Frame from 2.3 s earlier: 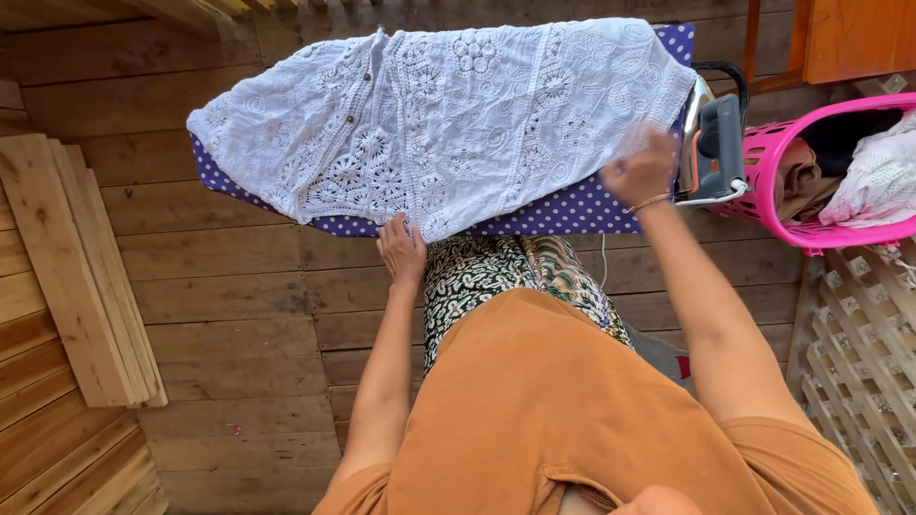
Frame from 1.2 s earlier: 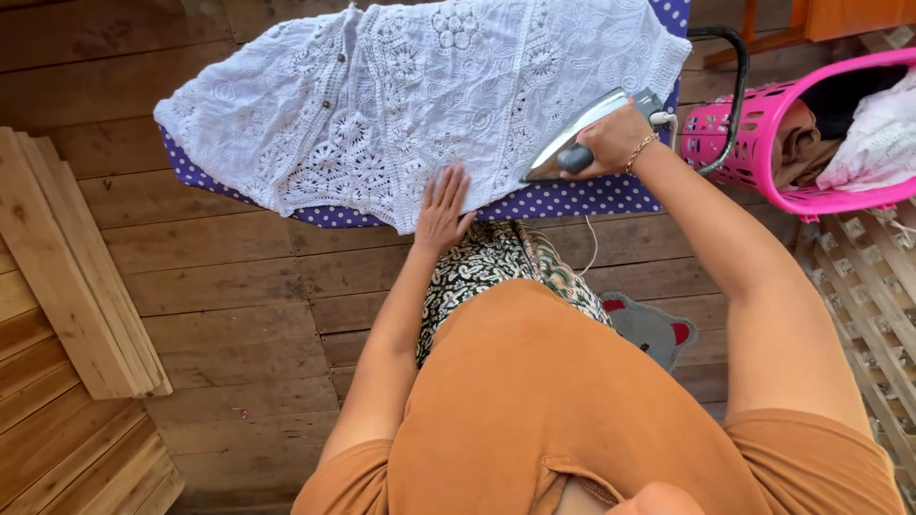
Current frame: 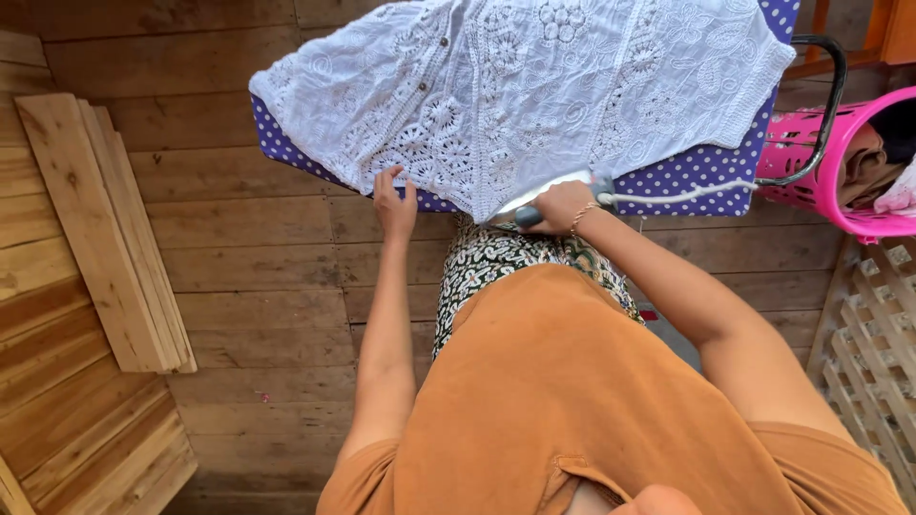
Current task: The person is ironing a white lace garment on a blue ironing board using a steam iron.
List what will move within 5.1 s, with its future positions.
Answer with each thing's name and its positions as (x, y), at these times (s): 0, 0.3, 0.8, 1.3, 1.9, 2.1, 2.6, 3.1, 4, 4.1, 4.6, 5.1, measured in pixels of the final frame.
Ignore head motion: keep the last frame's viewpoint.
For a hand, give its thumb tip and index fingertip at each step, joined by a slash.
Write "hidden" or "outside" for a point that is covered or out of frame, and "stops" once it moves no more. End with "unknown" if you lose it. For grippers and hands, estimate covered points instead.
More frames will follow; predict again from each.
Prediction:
grey steam iron: (551, 205) (517, 157) (506, 141) (487, 91) (458, 74) (458, 101) (457, 99) (517, 81) (475, 108) (477, 125) (497, 214) (549, 164)
white lace garment: (515, 97) (515, 97) (523, 96) (517, 75) (482, 71) stops
left hand: (413, 180)/(404, 168) (428, 155)/(430, 142) (473, 85)/(464, 82) (456, 63)/(452, 57) (420, 140)/(406, 103) (419, 140)/(406, 104) (415, 140)/(402, 103) (415, 139)/(403, 103) (417, 140)/(406, 104) (416, 139)/(407, 104) (410, 138)/(409, 104) (476, 166)/(475, 127)
right hand: (521, 231)/(544, 213) (514, 136)/(522, 144) (503, 130)/(512, 131) (482, 70)/(486, 88) (450, 51)/(458, 75) (444, 78)/(456, 85) (444, 81)/(465, 74) (502, 59)/(521, 73) (445, 98)/(474, 112) (447, 119)/(475, 130) (459, 237)/(495, 237) (559, 140)/(553, 166)

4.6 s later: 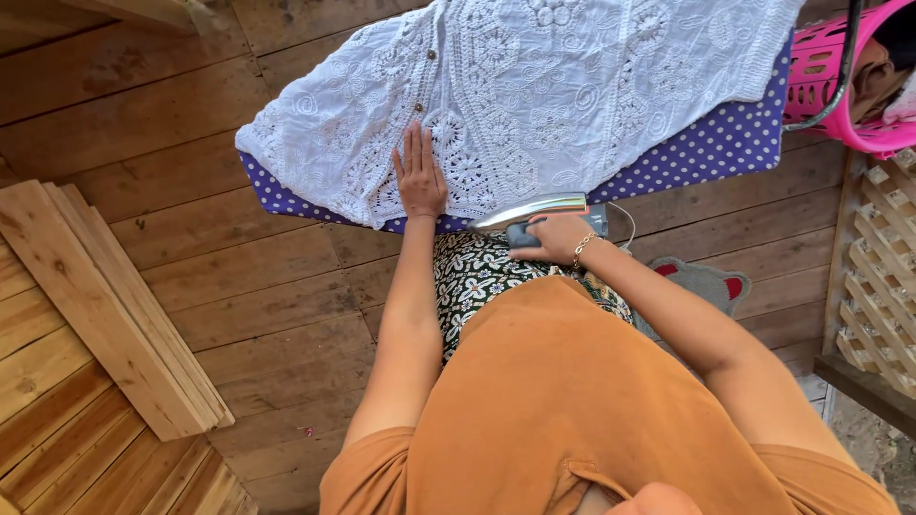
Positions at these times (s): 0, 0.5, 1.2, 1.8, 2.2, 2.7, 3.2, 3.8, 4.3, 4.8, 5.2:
grey steam iron: (544, 222) (591, 161) (630, 178) (555, 150) (578, 20) (571, 20) (510, 18) (486, 14) (568, 30) (527, 111) (533, 188)
left hand: (432, 159)/(426, 126) (508, 175)/(500, 135) (494, 175)/(485, 136) (478, 179)/(472, 137) (477, 178)/(471, 135) (476, 178)/(472, 134) (474, 181)/(469, 138) (471, 182)/(467, 138) (466, 180)/(461, 138) (459, 181)/(458, 137) (461, 187)/(464, 142)
right hand: (512, 255)/(544, 243) (600, 136)/(592, 159) (648, 157)/(637, 176) (569, 124)/(565, 136) outside outside/(583, 0) outside/(513, 13) outside outside/(570, 29) (520, 102)/(531, 102) (525, 195)/(547, 184)

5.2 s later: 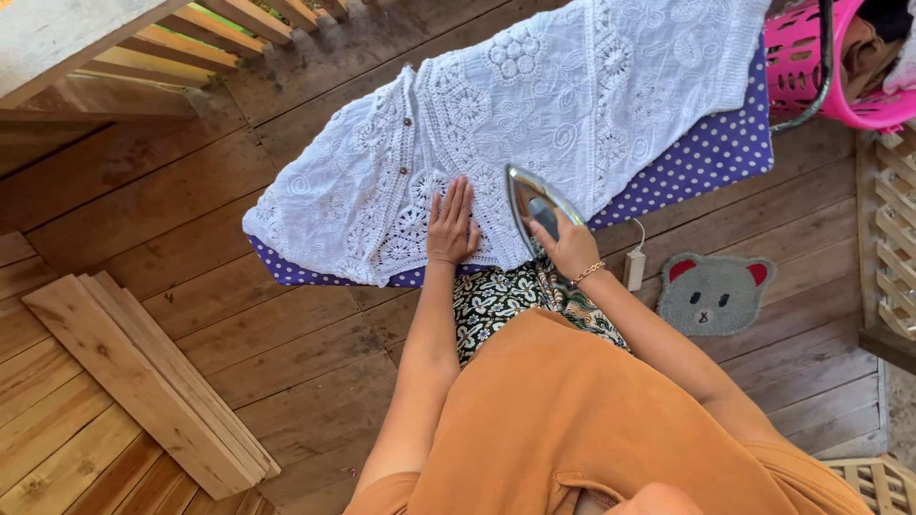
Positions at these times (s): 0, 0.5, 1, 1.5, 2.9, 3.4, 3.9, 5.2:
grey steam iron: (541, 215) (561, 239) (613, 149) (671, 103) (562, 52) (687, 19) (695, 70) (839, 64)
left hand: (473, 222)/(468, 181) (475, 199)/(484, 169) (539, 195)/(530, 163) (549, 194)/(542, 156) (541, 199)/(537, 159) (537, 198)/(534, 158) (529, 198)/(526, 158) (547, 201)/(544, 161)
right hand: (534, 224)/(554, 208) (555, 278)/(570, 261) (632, 162)/(645, 147) (700, 82)/(714, 92) (540, 65)/(572, 43) outside/(701, 6) (709, 49)/(732, 49) (868, 29)/(890, 37)

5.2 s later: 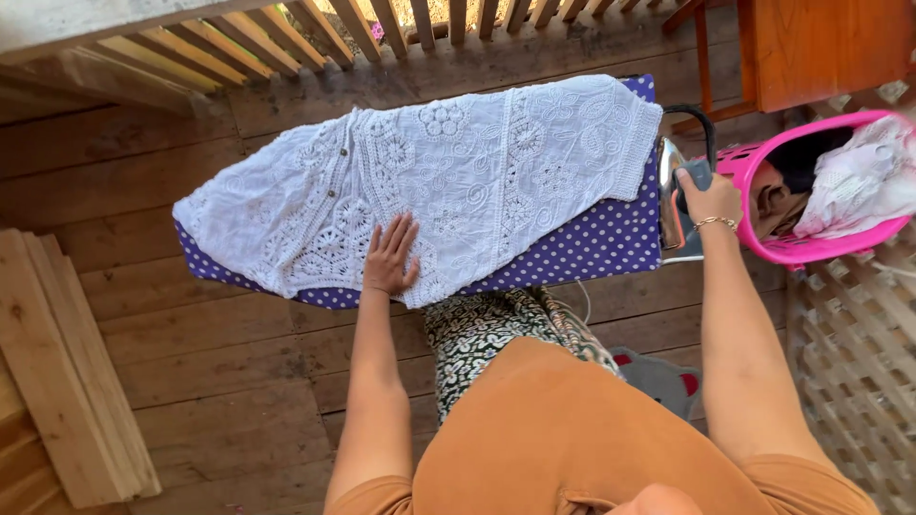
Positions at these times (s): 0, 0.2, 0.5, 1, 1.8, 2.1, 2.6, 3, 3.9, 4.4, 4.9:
grey steam iron: (683, 200) (684, 200) (686, 205) (686, 205) (686, 205) (686, 205) (686, 205) (686, 205) (614, 198) (574, 202) (591, 221)
white lace garment: (422, 189) (422, 189) (432, 194) (428, 213) (412, 205) (412, 210) (412, 207) (408, 204) stops
left hand: (415, 256)/(415, 219) (439, 265)/(427, 226) (440, 301)/(460, 264) (410, 352)/(427, 331) (452, 288)/(464, 272) (545, 183)/(545, 149) (541, 94)/(523, 100) (543, 92)/(539, 80) (479, 237)/(468, 204) (462, 248)/(453, 213) (459, 247)/(450, 212)
right hand: (677, 173)/(698, 184) (666, 179)/(696, 158) (594, 203)/(586, 186) (583, 293)/(579, 287) (597, 232)/(613, 222) (616, 226)/(627, 225) (619, 221)/(630, 224) (625, 221)/(634, 224) (618, 188)/(619, 182) (573, 189)/(588, 183) (589, 204)/(613, 206)

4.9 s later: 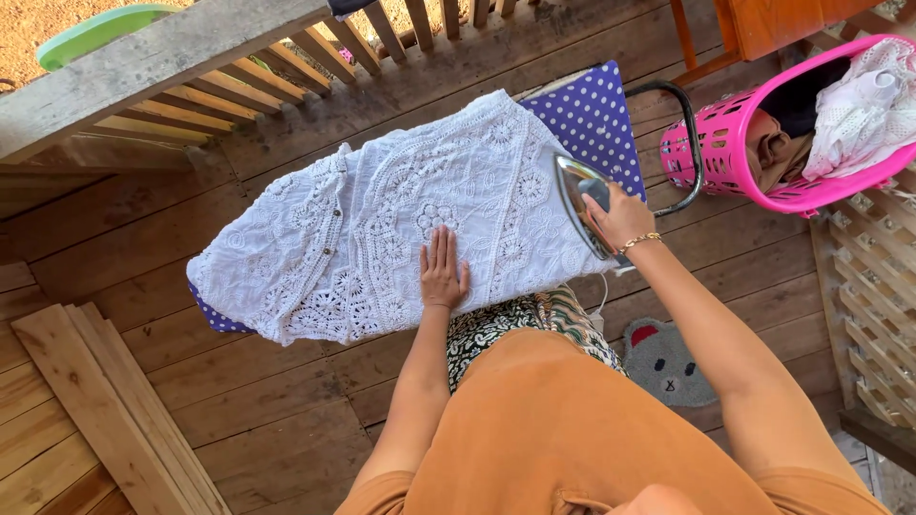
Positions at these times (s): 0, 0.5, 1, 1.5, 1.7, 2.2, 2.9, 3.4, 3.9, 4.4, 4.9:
grey steam iron: (591, 209) (594, 184) (550, 199) (415, 194) (430, 158) (431, 158) (440, 171) (553, 132) (548, 187) (562, 174) (422, 163)
left hand: (464, 260)/(449, 229) (460, 259)/(444, 228) (457, 263)/(442, 231) (384, 255)/(358, 230) (381, 256)/(357, 226) (375, 255)/(354, 225) (375, 254)/(356, 223) (379, 255)/(359, 223) (383, 255)/(363, 224) (381, 255)/(358, 224) (377, 259)/(355, 228)
right hand: (583, 196)/(609, 191) (590, 183)/(588, 186) (537, 188)/(551, 181) (380, 209)/(401, 191) (392, 166)/(418, 150) (389, 163)/(421, 151) (404, 173)/(435, 161) (533, 111)/(563, 120) (531, 175)/(565, 171) (534, 164)/(568, 166) (379, 187)/(415, 169)

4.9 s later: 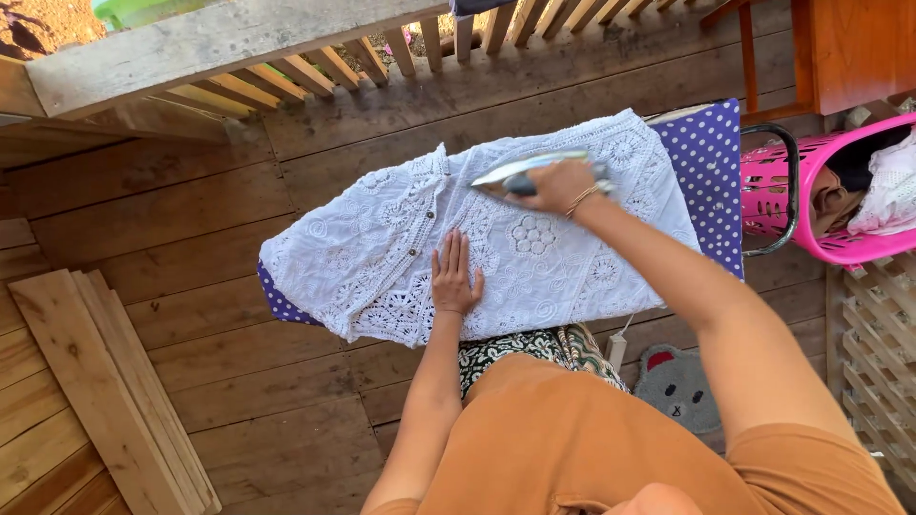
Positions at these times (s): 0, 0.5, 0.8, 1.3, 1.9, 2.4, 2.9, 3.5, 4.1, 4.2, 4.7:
grey steam iron: (538, 179) (589, 147) (594, 137) (562, 187) (566, 180) (535, 184) (546, 261) (790, 203) (811, 186) stops
white lace garment: (487, 233) (487, 233) (487, 233) (487, 233) (487, 233) (487, 233) (487, 233) (487, 233) (505, 217) (503, 217) (510, 226)
left hand: (477, 269)/(463, 235) (478, 269)/(463, 234) (476, 268)/(462, 233) (475, 267)/(462, 232) (476, 271)/(455, 239) (462, 288)/(448, 260) (462, 289)/(448, 262) (468, 300)/(442, 281) (497, 295)/(479, 285) (488, 299)/(476, 287) (480, 324)/(483, 300)
right hand: (509, 200)/(543, 187) (561, 160)/(604, 145) (572, 128)/(615, 122) (543, 187)/(577, 178) (546, 185)/(576, 176) (511, 185)/(546, 177) (521, 278)/(547, 269) (779, 188)/(793, 205) (761, 139)/(790, 119) (697, 149)/(719, 126) (686, 175)/(706, 165)

